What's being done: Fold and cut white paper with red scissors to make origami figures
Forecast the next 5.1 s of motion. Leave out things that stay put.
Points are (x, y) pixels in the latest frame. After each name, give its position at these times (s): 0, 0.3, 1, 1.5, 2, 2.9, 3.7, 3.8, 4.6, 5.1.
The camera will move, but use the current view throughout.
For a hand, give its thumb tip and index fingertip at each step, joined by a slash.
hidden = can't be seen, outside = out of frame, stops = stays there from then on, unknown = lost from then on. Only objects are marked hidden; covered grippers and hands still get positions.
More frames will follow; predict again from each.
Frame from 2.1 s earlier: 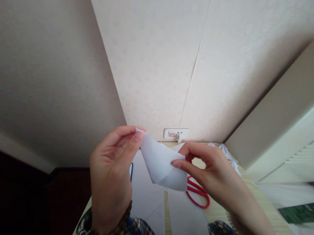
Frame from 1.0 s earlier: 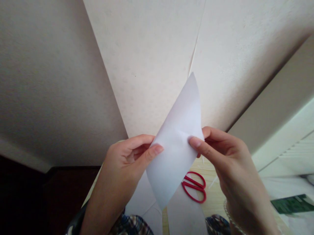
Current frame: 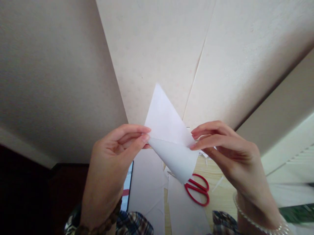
white folded paper sheet: (170, 137) (171, 158) (186, 152) (195, 159) (189, 162) (185, 166) (188, 167) (188, 168) (187, 167) (190, 163)
left hand: (152, 134)/(149, 132) (162, 148)/(162, 129) (174, 149)/(179, 151) (179, 156)/(189, 164) (174, 156)/(186, 165) (172, 153)/(178, 152) (183, 158)/(187, 148) (183, 158)/(187, 148) (177, 159)/(185, 166) (164, 156)/(170, 163)
right hand: (199, 142)/(192, 150) (200, 139)/(200, 122) (205, 145)/(209, 154) (217, 150)/(225, 161) (206, 149)/(213, 156) (210, 142)/(208, 138) (197, 151)/(193, 158) (196, 152)/(192, 159) (201, 156)/(196, 166) (220, 143)/(217, 150)

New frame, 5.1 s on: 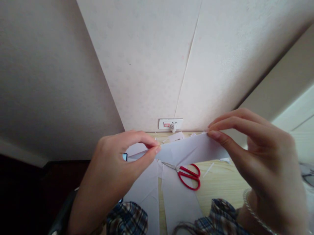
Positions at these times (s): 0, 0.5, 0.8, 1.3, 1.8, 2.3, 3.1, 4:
white folded paper sheet: (179, 151) (211, 131) (155, 112) (151, 130) (156, 134) (162, 135) (171, 130) (164, 132)
left hand: (153, 146)/(159, 152) (102, 132)/(115, 129) (164, 131)/(173, 123) (157, 148)/(158, 146) (157, 139)/(156, 137) (154, 139)/(156, 139) (151, 143)/(157, 141) (151, 141)/(152, 145)
right hand: (209, 130)/(206, 137) (249, 124)/(248, 128) (176, 146)/(166, 146) (180, 133)/(187, 112) (173, 135)/(177, 147) (177, 131)/(183, 147) (183, 130)/(187, 142) (177, 136)/(181, 149)

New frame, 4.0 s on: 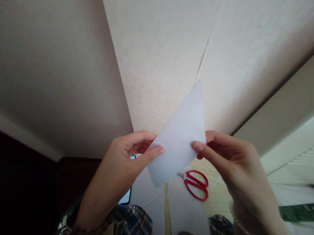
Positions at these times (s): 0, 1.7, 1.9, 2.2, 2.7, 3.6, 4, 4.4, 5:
white folded paper sheet: (178, 138) hidden (147, 147) (162, 151) (170, 149) (176, 151) (160, 148) (146, 136) (150, 138)
right hand: (189, 143)/(193, 155) (200, 136)/(200, 140) (207, 131)/(205, 131) (196, 138)/(197, 143) (214, 128)/(209, 121) (190, 142)/(186, 144) (173, 142)/(169, 144) (154, 133)/(149, 135) (159, 133)/(157, 135)

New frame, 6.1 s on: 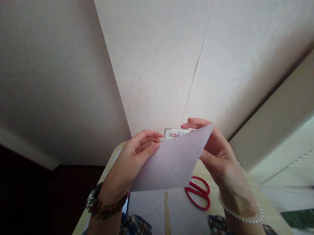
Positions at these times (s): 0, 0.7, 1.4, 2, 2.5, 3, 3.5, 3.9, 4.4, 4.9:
white folded paper sheet: (169, 163) (173, 164) (166, 163) (173, 153) (169, 133) (162, 136) (153, 126) (130, 121) (127, 120) (125, 120)
red-handled scissors: (197, 191) (197, 191) (197, 191) (197, 191) (197, 191) (197, 191) (197, 191) (194, 188) (194, 191) (201, 180)
left hand: (161, 143)/(161, 139) (168, 149)/(168, 154) (158, 151)/(162, 156) (155, 144)/(152, 122) (153, 138)/(152, 143) (143, 135)/(144, 143) (174, 142)/(169, 137) (151, 130)/(148, 134) (162, 139)/(156, 136) (165, 142)/(156, 140)
right hand: (191, 146)/(190, 123) (193, 138)/(193, 142) (192, 154)/(190, 150) (183, 143)/(184, 150) (195, 134)/(196, 143) (189, 139)/(190, 148) (195, 138)/(189, 142) (206, 197)/(197, 192) (202, 196)/(198, 193) (200, 196)/(193, 176)

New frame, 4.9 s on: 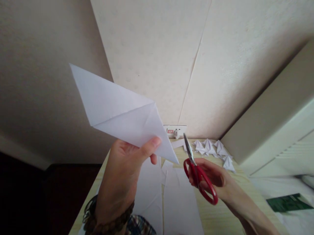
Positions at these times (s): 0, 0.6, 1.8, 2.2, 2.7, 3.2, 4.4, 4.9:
white folded paper sheet: (124, 114) (123, 115) (130, 118) (133, 118) (132, 118) (134, 118) (165, 128) (166, 137)
red-handled scissors: (197, 172) (207, 169) (196, 177) (197, 176) (197, 176) (196, 173) (228, 135) (224, 141)
left hand: (165, 136)/(155, 133) (162, 135)/(154, 130) (170, 140)/(157, 128) (172, 140)/(158, 127) (172, 141)/(157, 127) (172, 138)/(161, 127) (179, 163)/(177, 152) (147, 137)/(146, 146)
right hand: (196, 187)/(189, 169) (211, 173)/(189, 164) (191, 188)/(179, 183) (187, 188)/(179, 182) (190, 186)/(179, 183) (189, 189)/(181, 185) (195, 137)/(206, 135) (195, 142)/(204, 140)

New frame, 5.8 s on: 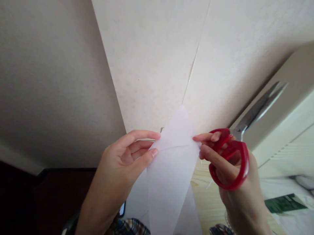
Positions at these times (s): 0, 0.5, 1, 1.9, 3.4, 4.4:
white folded paper sheet: (173, 160) (175, 144) (170, 151) (155, 156) (160, 165) (153, 158)
red-handled scissors: (235, 142) (234, 148) (232, 146) hidden (220, 164) (181, 183)
left hand: (161, 147)/(160, 139) (173, 160)/(173, 145) (169, 157)/(170, 147) (165, 152)/(157, 141) (170, 159)/(166, 153) (164, 153)/(155, 144)

